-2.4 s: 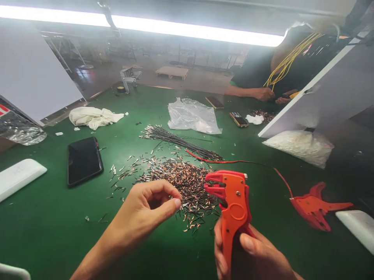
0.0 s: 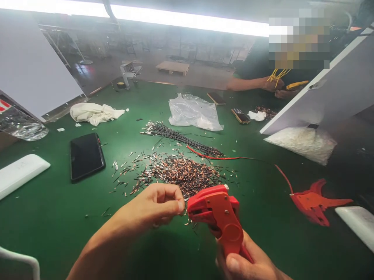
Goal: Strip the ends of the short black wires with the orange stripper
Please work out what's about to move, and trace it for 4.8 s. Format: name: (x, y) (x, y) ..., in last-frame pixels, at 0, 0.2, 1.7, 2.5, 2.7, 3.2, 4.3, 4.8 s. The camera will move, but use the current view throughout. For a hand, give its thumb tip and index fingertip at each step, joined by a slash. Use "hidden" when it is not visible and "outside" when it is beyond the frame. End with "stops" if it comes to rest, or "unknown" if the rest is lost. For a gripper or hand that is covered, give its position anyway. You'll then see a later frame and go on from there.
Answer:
orange wire stripper: (227, 224) (227, 224) (229, 189) (229, 189) (229, 189) (229, 189) (245, 183) (242, 190)
small bunch of short black wires: (186, 203) (186, 205) (210, 213) (214, 219) (210, 224) (207, 202) (193, 188) (222, 222)
left hand: (192, 209)/(177, 213) (193, 209)/(178, 212) (201, 214)/(205, 229) (193, 230)/(204, 240) (189, 230)/(200, 241) (195, 204)/(201, 210) (187, 193)/(194, 191) (217, 225)/(220, 238)
right hand: (232, 261)/(220, 272) (240, 268)/(218, 274) (221, 211)/(213, 213) (217, 216)/(214, 220) (230, 204)/(224, 208) (223, 209)/(213, 204) (250, 221)/(233, 202) (230, 226)/(219, 200)

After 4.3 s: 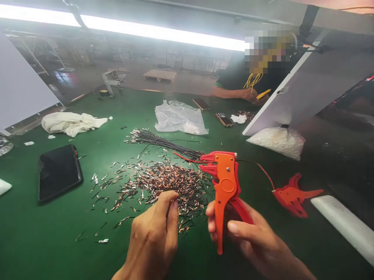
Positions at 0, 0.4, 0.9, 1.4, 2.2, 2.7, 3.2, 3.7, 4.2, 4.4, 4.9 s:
orange wire stripper: (226, 187) (225, 193) (220, 195) (243, 184) (211, 209) (216, 214) (231, 205) (220, 207) (223, 201) (215, 208) (217, 216)
small bunch of short black wires: (178, 197) (207, 230) (219, 249) (169, 186) (189, 204) (195, 210) (200, 224) (196, 222) (193, 207) (194, 209) (198, 211)
left hand: (171, 203)/(179, 200) (203, 234)/(206, 248) (226, 258)/(208, 261) (171, 190)/(170, 192) (181, 208)/(188, 210) (185, 214)/(197, 218) (220, 258)/(202, 224) (196, 252)/(202, 238) (181, 214)/(193, 213) (187, 211)/(192, 220) (190, 215)/(201, 224)
right hand: (233, 225)/(217, 207) (217, 232)/(205, 207) (216, 243)/(202, 214) (238, 216)/(228, 204) (229, 254)/(201, 241) outside/(205, 263) (221, 266)/(209, 228) (226, 275)/(200, 241) (237, 277)/(207, 224) outside/(202, 240) (233, 266)/(210, 262)

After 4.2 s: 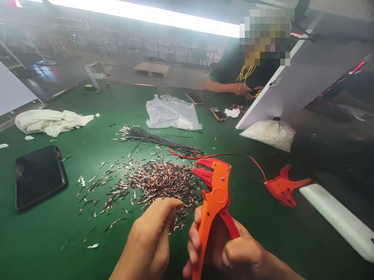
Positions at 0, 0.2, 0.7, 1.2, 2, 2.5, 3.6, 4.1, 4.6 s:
orange wire stripper: (216, 198) (208, 206) (210, 214) (212, 215) (209, 209) (219, 214) (212, 220) stops
small bunch of short black wires: (186, 206) (187, 207) (192, 209) (193, 210) (189, 203) (159, 192) (168, 199) (170, 205) (169, 206)
left hand: (174, 214)/(187, 212) (180, 210)/(185, 219) (184, 214)/(195, 222) (185, 216)/(196, 224) (184, 214)/(195, 212) (154, 199)/(160, 196) (158, 201)/(167, 202) (160, 207)/(171, 211) (158, 207)/(170, 214)
right hand: (231, 274)/(200, 223) outside/(195, 240) (227, 264)/(204, 262) (227, 257)/(213, 268) (217, 225)/(214, 257) (222, 260)/(203, 252) outside/(201, 265) outside/(203, 274) outside/(200, 269)

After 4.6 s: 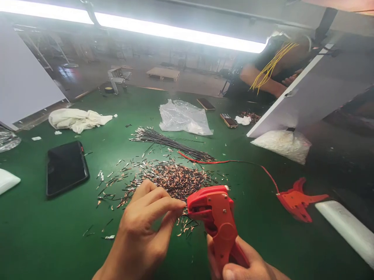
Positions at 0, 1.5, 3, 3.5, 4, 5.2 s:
orange wire stripper: (224, 226) (222, 228) (223, 234) (221, 233) (219, 233) (218, 232)
small bunch of short black wires: (186, 205) (182, 209) (179, 216) stops
left hand: (176, 205)/(187, 212) (176, 207)/(180, 220) (179, 219)/(167, 228) (181, 217)/(169, 224) (179, 216)/(169, 225) (176, 216)/(172, 232)
right hand: outside/(212, 271) outside/(218, 276) outside outside outside outside

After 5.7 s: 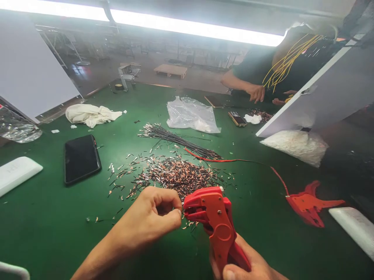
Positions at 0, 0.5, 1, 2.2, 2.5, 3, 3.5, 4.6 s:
orange wire stripper: (221, 229) (229, 225) (223, 226) (221, 222) (221, 226) (226, 227) (224, 228) (228, 228)
small bunch of short black wires: (182, 210) (190, 207) (190, 208) (185, 198) (185, 202) (186, 204) (187, 201) (187, 207)
left hand: (179, 216)/(176, 224) (187, 206)/(184, 217) (185, 209)/(187, 222) (175, 198)/(177, 213) (173, 199)/(172, 217) (180, 202)/(186, 210) (181, 199)/(185, 209) (183, 204)/(187, 213)
right hand: (226, 279)/(222, 279) (222, 258)/(210, 256) (226, 271)/(213, 278) (227, 265)/(210, 271) (226, 267)/(215, 272) (225, 262)/(223, 273) (226, 272)/outside (223, 267)/(213, 260)

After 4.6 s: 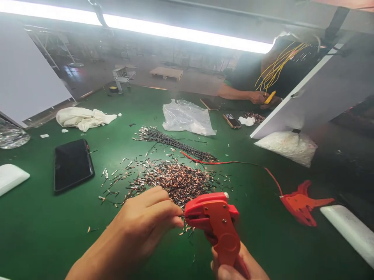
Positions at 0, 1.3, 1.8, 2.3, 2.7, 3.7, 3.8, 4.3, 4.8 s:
orange wire stripper: (224, 233) (232, 214) (225, 218) (222, 228) (223, 229) (245, 200) (246, 197) (221, 196) (220, 194)
small bunch of short black wires: (183, 214) (174, 205) (179, 197) (181, 200) (182, 203) (174, 193) (174, 191) (184, 200) (196, 210)
left hand: (179, 211)/(183, 220) (169, 202)/(171, 217) (172, 197)/(178, 203) (172, 199)/(179, 207) (170, 199)/(179, 210) (167, 196)/(173, 199) (167, 195)/(172, 199) (174, 199)/(178, 210) (185, 209)/(189, 219)
right hand: (220, 275)/(211, 267) (234, 245)/(212, 252) (224, 258)/(209, 265) (225, 276)/outside (224, 276)/outside unknown

